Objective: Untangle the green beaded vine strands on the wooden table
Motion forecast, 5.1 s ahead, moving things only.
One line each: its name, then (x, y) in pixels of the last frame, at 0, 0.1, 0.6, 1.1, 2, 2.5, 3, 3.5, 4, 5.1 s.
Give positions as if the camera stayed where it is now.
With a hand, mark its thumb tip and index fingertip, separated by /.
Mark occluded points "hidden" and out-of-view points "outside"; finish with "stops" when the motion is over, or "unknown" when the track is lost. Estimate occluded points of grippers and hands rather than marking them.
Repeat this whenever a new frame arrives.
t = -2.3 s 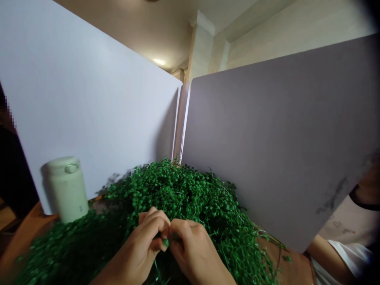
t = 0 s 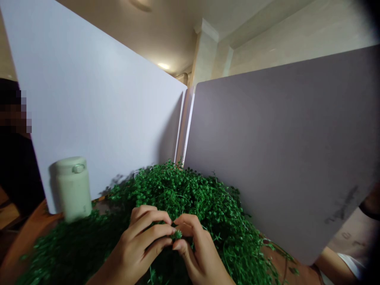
green beaded vine strand: (177, 234) (177, 233) (173, 227) (176, 227) (173, 234) (171, 239) (172, 237) (172, 238) (181, 227) (165, 224)
left hand: (167, 233)/(173, 235) (165, 231)/(171, 234) (163, 224)/(165, 238) (170, 227)/(166, 235) (170, 236)/(166, 239) (171, 230)/(166, 240) (170, 232)/(165, 238) (171, 234)/(165, 237) (135, 199)/(135, 192) unknown
right hand: (173, 242)/(171, 227) (172, 242)/(171, 229) (179, 232)/(173, 245) (176, 233)/(170, 242) (174, 239)/(170, 247) (178, 242)/(169, 240) (180, 241)/(174, 246) (180, 241)/(173, 241) (183, 231)/(171, 224) (166, 238)/(166, 225)

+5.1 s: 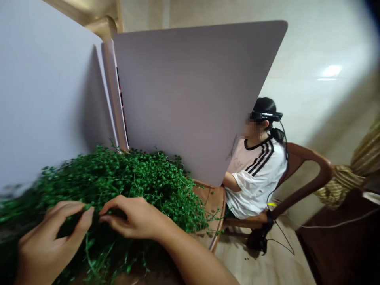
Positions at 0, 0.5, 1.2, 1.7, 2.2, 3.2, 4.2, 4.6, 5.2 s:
green beaded vine strand: (95, 215) (126, 197) (119, 205) (113, 208) (116, 201) (129, 197) (124, 200) (124, 206) (123, 195)
right hand: (98, 227)/(97, 216) (118, 191)/(121, 195) (112, 206)/(116, 213) (110, 209)/(108, 214) (119, 202)/(115, 209) (119, 200)/(112, 199) (115, 202)/(127, 214) (122, 205)/(124, 211) (121, 197)/(116, 194)

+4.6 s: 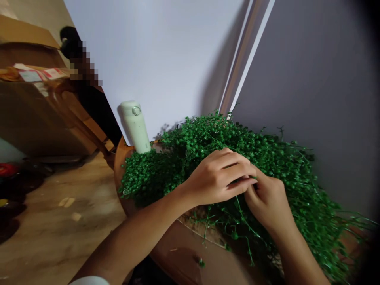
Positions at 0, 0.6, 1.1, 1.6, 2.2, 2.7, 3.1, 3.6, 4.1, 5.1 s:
green beaded vine strand: (252, 180) (249, 167) (249, 174) (245, 173) (244, 166) (246, 166) (245, 175) (242, 170) (250, 178) (252, 175)
left hand: (255, 177)/(254, 175) (206, 132)/(205, 127) (249, 175)/(254, 171) (240, 165)/(246, 163) (233, 157)/(238, 154) (240, 171)/(242, 169) (239, 172)/(259, 162) (247, 176)/(245, 166) (240, 171)/(245, 175) (245, 172)/(245, 173)
right hand: (243, 176)/(242, 183) (248, 168)/(239, 161) (249, 174)/(247, 193) (251, 176)/(238, 184) (246, 168)/(241, 165) (246, 168)/(244, 163) (239, 176)/(237, 178) (243, 174)/(239, 179) (260, 178)/(234, 179) (274, 166)/(273, 192)

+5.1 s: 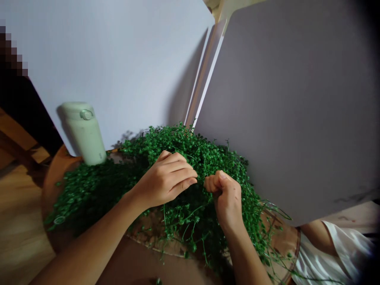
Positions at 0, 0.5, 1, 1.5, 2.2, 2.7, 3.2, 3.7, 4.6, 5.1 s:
green beaded vine strand: (203, 181) (197, 172) (199, 171) (205, 174) (199, 187) (207, 179) (210, 179) (195, 168) (192, 175) (201, 182)
left hand: (196, 179)/(197, 179) (193, 173)/(197, 169) (192, 171)/(196, 169) (194, 173)/(197, 171) (197, 183)/(209, 186) (174, 151)/(183, 147) (158, 141)/(162, 129) (188, 166)/(191, 165) (196, 174)/(195, 173) (201, 189)/(208, 177)
right hand: (218, 171)/(219, 193) (204, 175)/(198, 169) (207, 170)/(205, 171) (221, 166)/(215, 183) (202, 186)/(197, 212) (214, 173)/(199, 182) (216, 171)/(201, 179) (200, 175)/(198, 168) (194, 181)/(190, 186) (202, 180)/(200, 198)

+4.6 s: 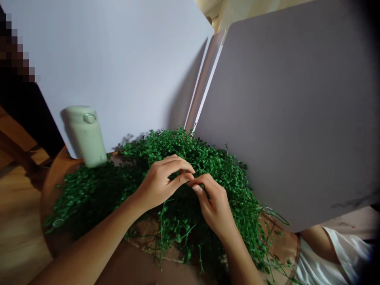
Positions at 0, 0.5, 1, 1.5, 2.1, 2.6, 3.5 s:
green beaded vine strand: (191, 179) (201, 186) (201, 182) (209, 188) (197, 195) (196, 190) (199, 192)
left hand: (196, 177)/(194, 177) (200, 192)/(206, 181) (191, 178)/(195, 175) (140, 138)/(141, 123) (194, 191)/(208, 190) (150, 143)/(158, 135) (172, 167)/(188, 167)
right hand: (194, 185)/(189, 189) (201, 184)/(199, 201) (212, 187)/(193, 183) (212, 179)/(201, 193) (198, 194)/(194, 214) (197, 191)/(188, 176) (201, 186)/(191, 199)

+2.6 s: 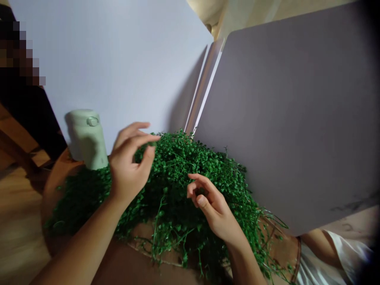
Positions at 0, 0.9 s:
left hand: (151, 146)/(160, 139) (173, 169)/(188, 169)
right hand: (197, 193)/(188, 178) (201, 188)/(191, 201)

